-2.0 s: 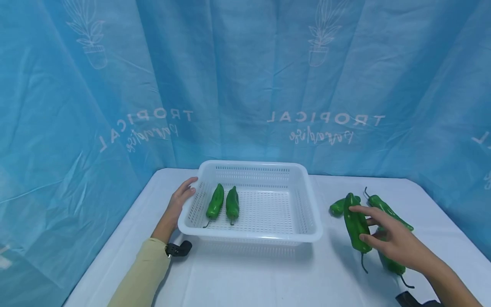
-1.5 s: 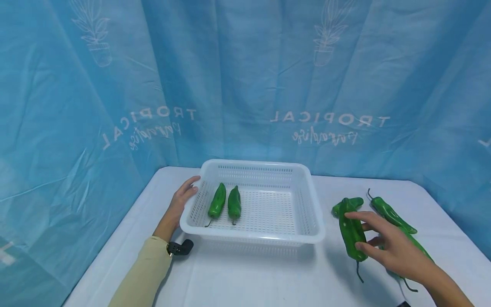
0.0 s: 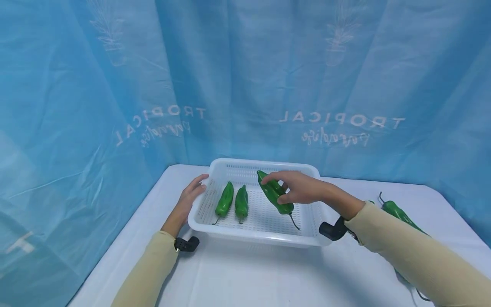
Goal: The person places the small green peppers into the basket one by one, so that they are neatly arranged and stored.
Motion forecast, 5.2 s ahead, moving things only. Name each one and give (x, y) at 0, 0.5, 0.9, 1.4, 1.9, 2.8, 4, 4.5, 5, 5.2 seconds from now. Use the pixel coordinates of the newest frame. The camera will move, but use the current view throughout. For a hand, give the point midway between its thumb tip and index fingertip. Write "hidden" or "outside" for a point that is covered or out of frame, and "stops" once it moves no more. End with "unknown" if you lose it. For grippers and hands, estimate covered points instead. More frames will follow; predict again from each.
green pepper: (275, 193) (265, 194) (262, 192) (261, 201) (262, 204) (257, 206) (250, 205) (254, 204) stops
right hand: (270, 193) (260, 192) (258, 191) (257, 200) (258, 203) (256, 203) (249, 202) (280, 190) (378, 226) (399, 245)

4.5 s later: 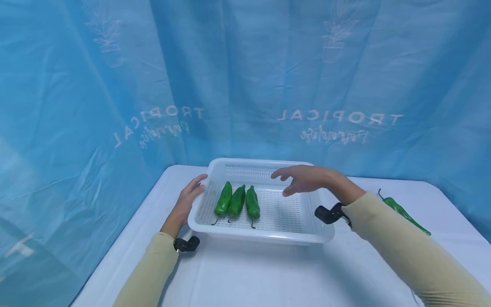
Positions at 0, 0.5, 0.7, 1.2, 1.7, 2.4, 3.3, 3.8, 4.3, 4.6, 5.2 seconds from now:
green pepper: (401, 254) (401, 254) (401, 254) (406, 256) (401, 254) (400, 256) (397, 255) (393, 257) (378, 237) (371, 231) (341, 209)
right hand: (278, 188) (377, 223) (398, 242) (395, 252) (395, 251) (392, 249) (390, 248) (387, 252) (374, 234) (368, 229) (339, 211)

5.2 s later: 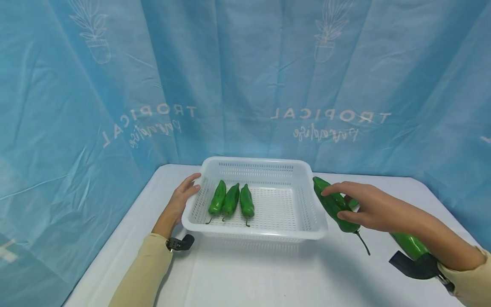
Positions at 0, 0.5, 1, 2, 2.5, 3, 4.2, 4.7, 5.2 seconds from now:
green pepper: (335, 206) (309, 199) (283, 202) (265, 196) (264, 199) (265, 200) (256, 205) stops
right hand: (331, 207) (303, 203) (279, 204) (260, 197) (258, 198) (260, 200) (255, 203) (268, 187) (307, 178)

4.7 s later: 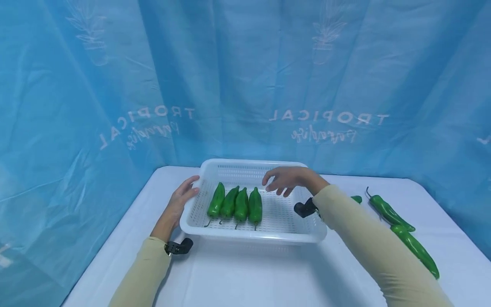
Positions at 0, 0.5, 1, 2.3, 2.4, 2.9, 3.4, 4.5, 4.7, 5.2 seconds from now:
large green pepper: (416, 249) (416, 249) (416, 249) (416, 249) (416, 249) (413, 251) (402, 251) (370, 248) (371, 244) (379, 242)
right hand: (266, 189) (305, 180) (334, 193) (418, 243) (418, 246) (409, 247) (396, 244) (361, 234) (358, 236) (368, 239)

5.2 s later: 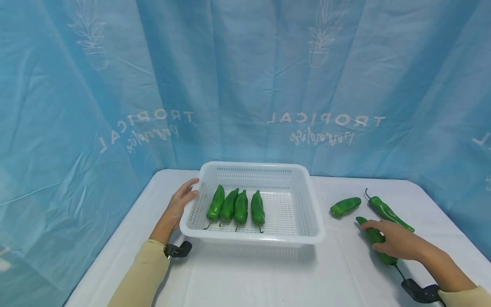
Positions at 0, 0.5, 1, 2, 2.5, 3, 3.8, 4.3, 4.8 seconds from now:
large green pepper: (377, 241) (388, 241) (393, 238) (366, 211) (338, 197) (306, 195) (284, 194) (275, 197) (276, 202)
right hand: (368, 239) (380, 239) (388, 239) (361, 215) (332, 205) (302, 201) (278, 199) (270, 198) (271, 203)

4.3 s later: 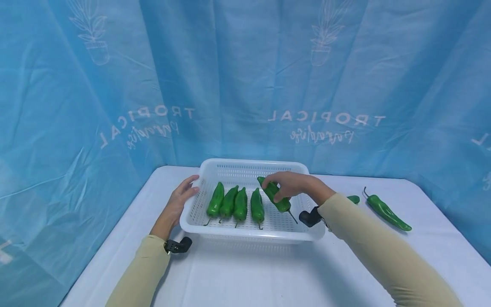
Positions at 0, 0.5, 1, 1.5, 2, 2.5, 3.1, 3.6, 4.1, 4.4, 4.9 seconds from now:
large green pepper: (275, 194) (276, 200) (271, 208) (267, 207) stops
right hand: (269, 196) (271, 201) (268, 207) (265, 205) (265, 204) (299, 172) (336, 184) (357, 196) (361, 208) (354, 208) (347, 204)

